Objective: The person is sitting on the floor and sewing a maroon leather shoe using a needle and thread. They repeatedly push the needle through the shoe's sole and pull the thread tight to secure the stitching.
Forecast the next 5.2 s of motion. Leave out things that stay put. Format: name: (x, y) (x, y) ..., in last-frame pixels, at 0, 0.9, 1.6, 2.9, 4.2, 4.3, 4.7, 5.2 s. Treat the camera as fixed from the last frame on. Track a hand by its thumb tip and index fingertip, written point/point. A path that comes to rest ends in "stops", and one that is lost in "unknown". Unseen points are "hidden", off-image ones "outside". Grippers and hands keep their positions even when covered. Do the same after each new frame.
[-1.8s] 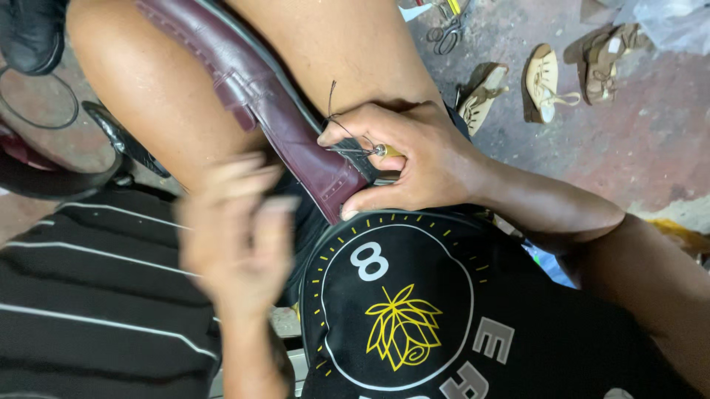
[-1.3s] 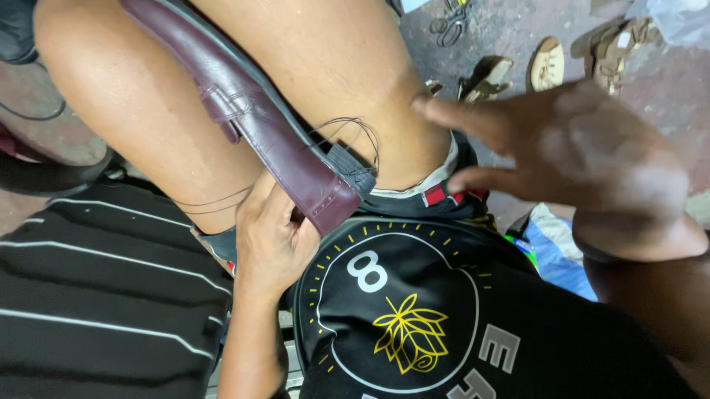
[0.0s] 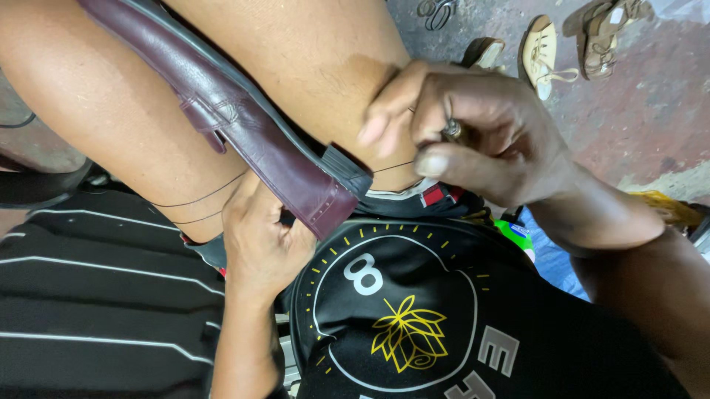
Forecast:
maroon leather loafer: (235, 113) (235, 130) (237, 134) (259, 139) (264, 126) (262, 124) (250, 127) (258, 143)
wooden-handled sewing awl: (451, 131) hidden (350, 189) hidden (364, 177) (362, 174) (354, 183) (388, 156)
black thread: (393, 166) (369, 158) (195, 211) (193, 213) hidden hidden hidden hidden
left hand: (323, 198)/(309, 182) (312, 203)/(301, 186) (316, 191)/(299, 182) (326, 196)/(316, 185) (289, 216)/(291, 191) (298, 213)/(298, 197) (296, 220)/(291, 213) (317, 215)/(302, 227)
right hand: (419, 161)/(436, 164) (413, 152)/(393, 139) (406, 198)/(365, 178) (364, 206)/(375, 176) (377, 179)/(372, 166) (377, 181)/(371, 164) (370, 189)/(372, 180) (376, 190)/(416, 130)

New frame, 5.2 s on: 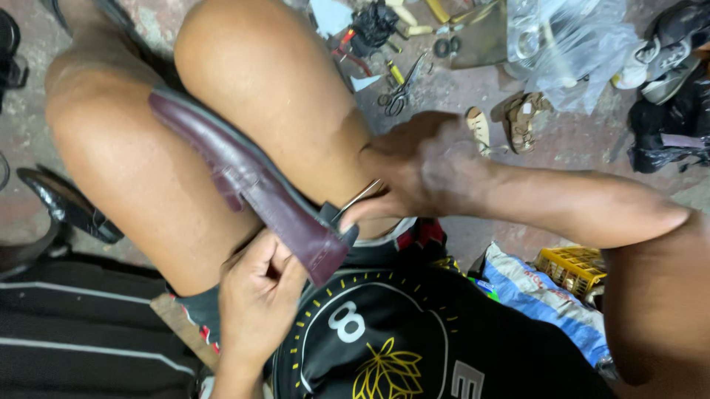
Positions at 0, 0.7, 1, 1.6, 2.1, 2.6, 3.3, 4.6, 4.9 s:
maroon leather loafer: (253, 183) (220, 154) (222, 155) (234, 163) (229, 165) (239, 167) (260, 154) (280, 175) (270, 186)
wooden-handled sewing awl: (366, 193) (355, 194) (352, 193) (361, 243) (358, 222) (352, 224) (344, 226) (370, 215) (371, 221)
black thread: hidden hidden hidden (327, 233) (297, 250) (336, 148) (319, 161) (326, 144) (333, 152)
left hand: (304, 246)/(290, 258) (323, 222)/(309, 218) (323, 222)/(305, 217) (287, 272)/(273, 261) (336, 256)/(286, 189) (336, 258)/(229, 192) (282, 233)/(262, 213) (278, 274)/(250, 269) (322, 252)/(308, 235)
right hand: (356, 222)/(388, 171) (350, 217)/(386, 185) (343, 217)/(382, 183) (329, 255)/(303, 205) (322, 248)/(327, 235) (465, 116)/(452, 113) (334, 269)/(311, 203) (354, 268)/(339, 188) (402, 247)/(361, 162)

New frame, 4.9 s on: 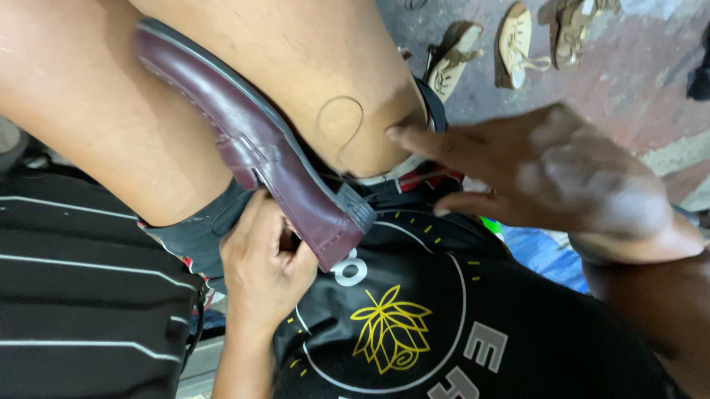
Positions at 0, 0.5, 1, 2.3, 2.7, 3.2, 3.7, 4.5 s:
maroon leather loafer: (262, 142) (259, 144) (265, 140) (264, 146) (275, 155) (267, 150) (264, 152) (280, 149)
wooden-handled sewing awl: (385, 190) (387, 201) hidden (388, 171) (370, 171) (356, 199) (353, 208) (354, 200)
black thread: (342, 100) (345, 133) (314, 133) (340, 125) (356, 124) (391, 131) (399, 133) hidden
left hand: (324, 222)/(308, 203) (299, 210)/(288, 227) (308, 236)/(303, 212) (315, 238)/(308, 228) (319, 242)/(295, 250) (315, 216)/(299, 189) (315, 216)/(301, 199) (303, 213)/(298, 199)
right hand: (422, 231)/(380, 122) (380, 217)/(399, 192) (380, 191)/(345, 156) (393, 199)/(402, 212) (365, 200)/(378, 209) (394, 202)/(370, 183) (392, 215)/(362, 195) (399, 200)/(376, 193)

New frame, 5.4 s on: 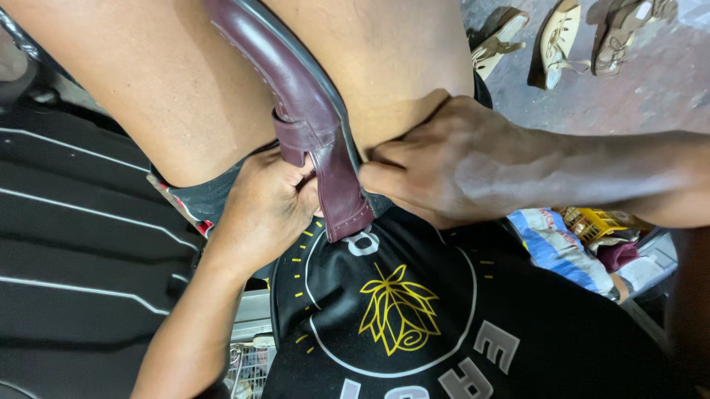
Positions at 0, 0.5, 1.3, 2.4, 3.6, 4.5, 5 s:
maroon leather loafer: (311, 116) (326, 113) (305, 106) (311, 111) (281, 106) (261, 96) (260, 101)
wooden-handled sewing awl: (387, 182) (392, 183) (384, 182) (399, 169) (422, 198) hidden hidden
black thread: hidden hidden hidden hidden (466, 93) (357, 136) (385, 95)
left hand: (325, 179)/(330, 170) (173, 228)/(166, 237) (279, 196)/(297, 201) (326, 195)/(327, 184) (339, 200)/(327, 191) (382, 223)/(298, 103) (384, 217)/(291, 94)
right hand: (379, 194)/(387, 172) (394, 185)/(402, 176) (394, 190)/(396, 173) (405, 199)/(451, 159) (393, 251)/(388, 163) (387, 187)/(380, 170) (471, 152)/(448, 124)

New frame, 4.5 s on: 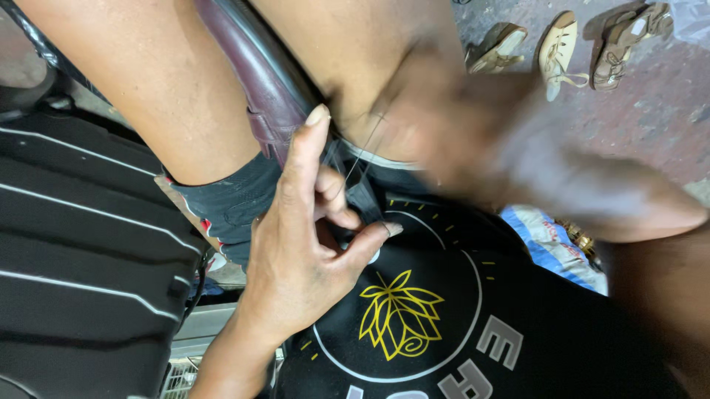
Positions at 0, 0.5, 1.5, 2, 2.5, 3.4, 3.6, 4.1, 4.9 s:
maroon leather loafer: (277, 105) (277, 109) (306, 117) (303, 113) (299, 119) (302, 115) (302, 112) (306, 117) (292, 114)
wooden-handled sewing awl: hidden hidden (392, 184) (388, 179) hidden hidden (417, 181) (445, 173) (383, 195)
black thread: (366, 144) (393, 105) (385, 107) (382, 107) (366, 112) (368, 166) (384, 159) (367, 119) (367, 136)
left hand: (389, 227)/(312, 111) (392, 221)/(307, 103) (303, 211)/(277, 253) (178, 211)/(163, 234) (327, 210)/(315, 198) (321, 213)/(308, 192) (329, 210)/(319, 185) (333, 207)/(329, 195) (339, 208)/(319, 161)
right hand: (394, 194)/(387, 177) (474, 161)/(452, 133) (356, 227)/(349, 156) (353, 222)/(345, 148) (409, 216)/(374, 116) (505, 127)/(502, 76) (393, 212)/(379, 134) (414, 195)/(424, 203) (427, 204)/(403, 188)

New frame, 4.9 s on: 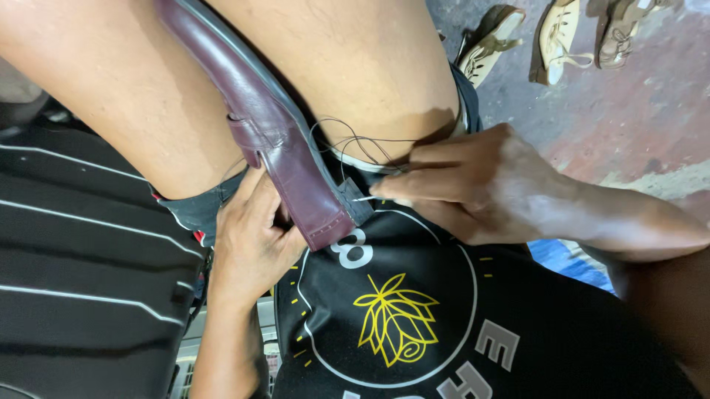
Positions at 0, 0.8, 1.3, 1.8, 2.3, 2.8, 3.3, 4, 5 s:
maroon leather loafer: (272, 120) (288, 125) (288, 128) (306, 117) (288, 122) (283, 120) (286, 119) stops
wooden-handled sewing awl: (369, 198) (367, 198) (361, 199) (408, 174) (377, 190) (370, 190) (364, 190) (414, 165) (407, 168)
black thread: (349, 139) (352, 141) (343, 133) (367, 129) (350, 131) (349, 132) (348, 131) (362, 139) (347, 121)
left hand: (326, 213)/(302, 167) (319, 225)/(314, 180) (308, 224)/(293, 200) (314, 229)/(291, 191) (290, 218)/(296, 202) (319, 210)/(314, 199) (318, 207)/(317, 189) (303, 200)/(298, 187) (328, 209)/(315, 204)
right hand: (415, 205)/(389, 191) (399, 198)/(394, 189) (379, 199)/(391, 189) (384, 191)/(393, 183) (380, 191)/(390, 185) (382, 194)/(386, 182) (383, 199)/(395, 178) (401, 185)/(459, 145) (407, 251)/(378, 172)

